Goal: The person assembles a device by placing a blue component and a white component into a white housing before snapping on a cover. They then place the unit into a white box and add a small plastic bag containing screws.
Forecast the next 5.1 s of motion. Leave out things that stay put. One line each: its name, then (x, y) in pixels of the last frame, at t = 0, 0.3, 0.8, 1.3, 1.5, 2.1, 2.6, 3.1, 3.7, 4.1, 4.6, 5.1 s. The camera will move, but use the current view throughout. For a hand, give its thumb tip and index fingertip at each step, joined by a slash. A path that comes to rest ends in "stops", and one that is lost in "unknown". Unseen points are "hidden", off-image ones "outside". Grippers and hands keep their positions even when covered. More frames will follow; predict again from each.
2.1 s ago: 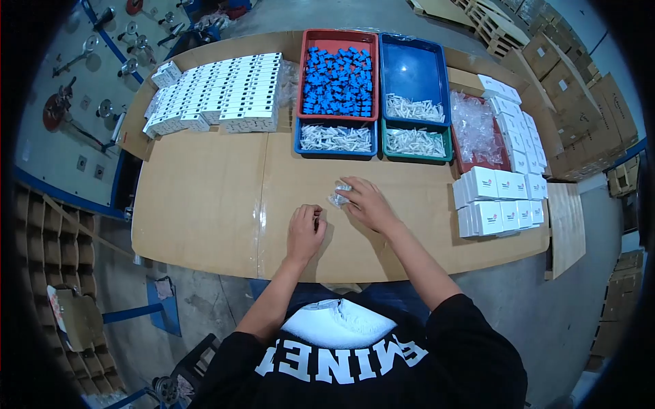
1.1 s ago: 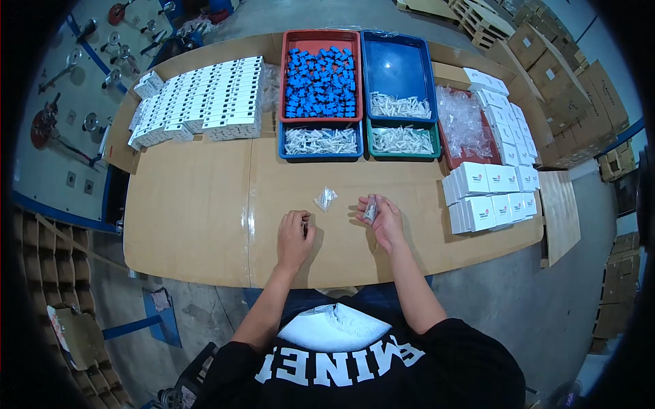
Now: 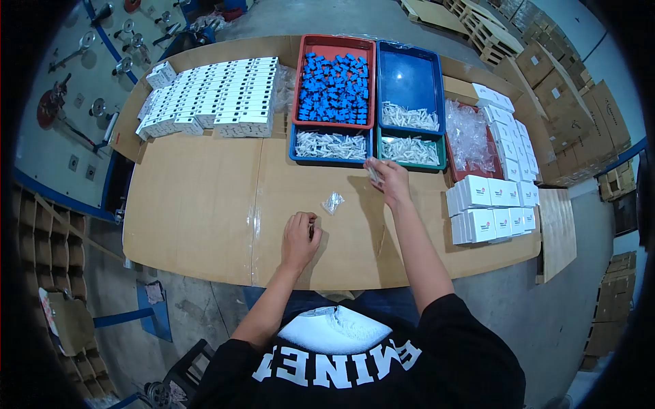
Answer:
small clear plastic bag of parts: (375, 173) (362, 153) (358, 139) (358, 134) (390, 146) (348, 196) hidden hidden hidden hidden hidden hidden
small clear plastic bag of parts: (333, 202) (333, 202) (333, 202) (333, 202) (333, 202) (333, 202) (333, 202) (347, 209) (380, 211) (390, 205) (414, 131) (420, 99)
right hand: (373, 160)/(370, 163) (349, 144)/(364, 154) (364, 137)/(366, 138) (364, 131)/(367, 136) (396, 141)/(394, 146) (356, 198)/(354, 188) (351, 203)/(354, 194) (356, 222)/(358, 217) (395, 202)/(385, 200) (399, 194)/(390, 191) (406, 117)/(409, 120) (420, 96)/(422, 95)

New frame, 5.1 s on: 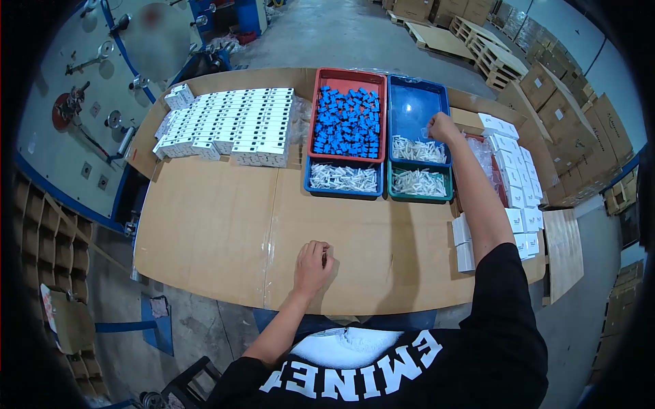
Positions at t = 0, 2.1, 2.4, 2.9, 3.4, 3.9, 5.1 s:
small white product box: (532, 219) (532, 219) (532, 219) (532, 219) (529, 235) (532, 219) (366, 290)

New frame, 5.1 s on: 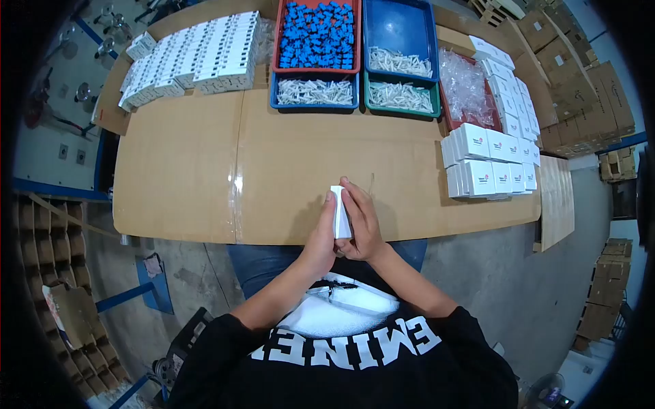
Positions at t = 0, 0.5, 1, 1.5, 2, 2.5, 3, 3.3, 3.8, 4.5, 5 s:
small white product box: (341, 213) (338, 199) (334, 204) (336, 206) (335, 208) (326, 194) (322, 186) (326, 189) (324, 193) (326, 198) (323, 209)
left hand: (327, 192)/(349, 191) (329, 184)/(349, 175) (328, 188)/(346, 178) (327, 193)/(343, 187) (325, 195)/(338, 191) (323, 196)/(316, 176) (320, 195)/(317, 174) (321, 200)/(324, 180) (319, 201)/(321, 181) (334, 225)/(318, 175) (319, 231)/(321, 186)
right hand: (335, 241)/(343, 190) (334, 232)/(345, 179) (336, 229)/(339, 184) (339, 231)/(341, 188) (342, 229)/(337, 189) (331, 204)/(332, 174) (327, 205)/(330, 173) (332, 208)/(335, 178) (331, 209)/(334, 179) (320, 203)/(324, 186) (331, 211)/(313, 213)

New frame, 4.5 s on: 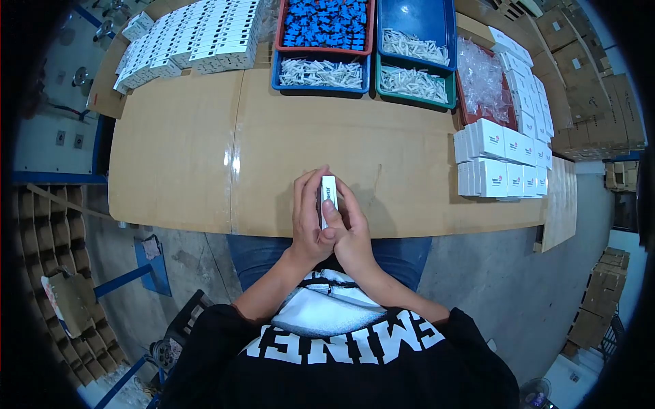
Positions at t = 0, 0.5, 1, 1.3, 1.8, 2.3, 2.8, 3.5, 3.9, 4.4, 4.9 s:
small white product box: (329, 199) (325, 213) (322, 224) (315, 220) (306, 198) (323, 206) (326, 221) (326, 211) (325, 212) (331, 204) (335, 202)
left hand: (336, 231)/(320, 169) (319, 237)/(323, 182) (314, 250)/(320, 192) (328, 231)/(312, 188) (281, 166)/(311, 168) (288, 171)/(344, 180) (295, 183)/(353, 195) (296, 214)/(335, 179) (305, 198)/(328, 186) (319, 191)/(339, 194) (313, 179)/(341, 192)
right hand: (322, 202)/(326, 180) (333, 211)/(313, 211) (335, 222)/(322, 201) (324, 223)/(324, 193) (321, 229)/(318, 190) (308, 244)/(310, 196) (312, 255)/(309, 219) (321, 253)/(330, 217) (326, 238)/(333, 197) (349, 216)/(336, 191) (361, 190)/(345, 195)

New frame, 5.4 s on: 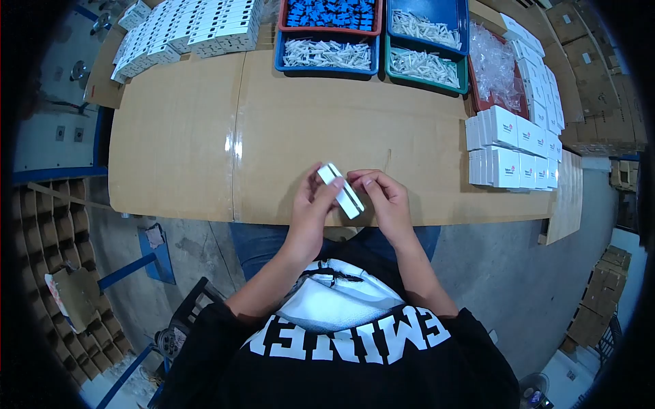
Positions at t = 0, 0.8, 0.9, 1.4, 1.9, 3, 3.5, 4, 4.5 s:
small white product box: (341, 190) (343, 190) (343, 190) (350, 180) (347, 185) (333, 196) (327, 179) (331, 177) (336, 178)
left hand: (332, 177)/(340, 172) (355, 221)/(333, 159) (355, 222)/(332, 159) (365, 232)/(335, 152) (360, 228)/(333, 161) (348, 237)/(317, 179) (295, 168)/(334, 168) (316, 179)/(332, 171) (336, 184)/(343, 172)
right hand: (367, 178)/(354, 183) (345, 195)/(341, 170) (346, 194)/(342, 167) (359, 193)/(363, 145) (351, 209)/(352, 158) (364, 217)/(343, 164) (332, 208)/(330, 175) (333, 205)/(335, 166) (345, 203)/(344, 157)

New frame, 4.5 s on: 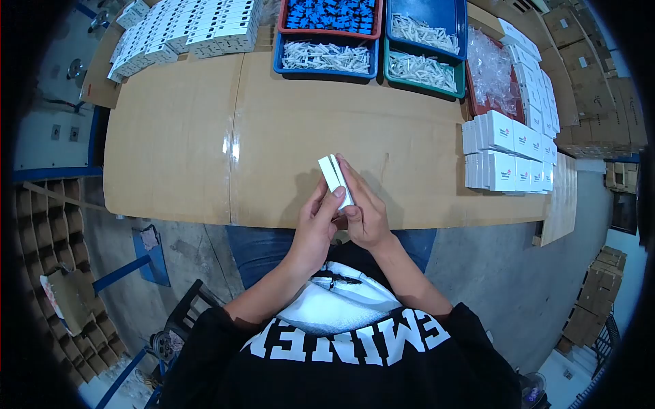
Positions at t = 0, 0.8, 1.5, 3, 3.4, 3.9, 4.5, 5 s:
small white product box: (336, 182) (337, 184) (339, 188) (324, 184) (327, 193) (334, 190) (323, 187) (330, 173)
left hand: (335, 188)/(342, 176) (337, 192)/(340, 174) (350, 215)/(329, 161) (318, 201)/(320, 167) (322, 209)/(322, 168) (338, 213)/(323, 161) (343, 212)/(314, 155) (326, 183)/(318, 158)
right hand: (345, 208)/(344, 161) (358, 203)/(343, 164) (343, 186)/(340, 164) (316, 191)/(322, 168) (329, 191)/(324, 170) (337, 193)/(336, 160) (355, 209)/(337, 157) (328, 212)/(336, 162)

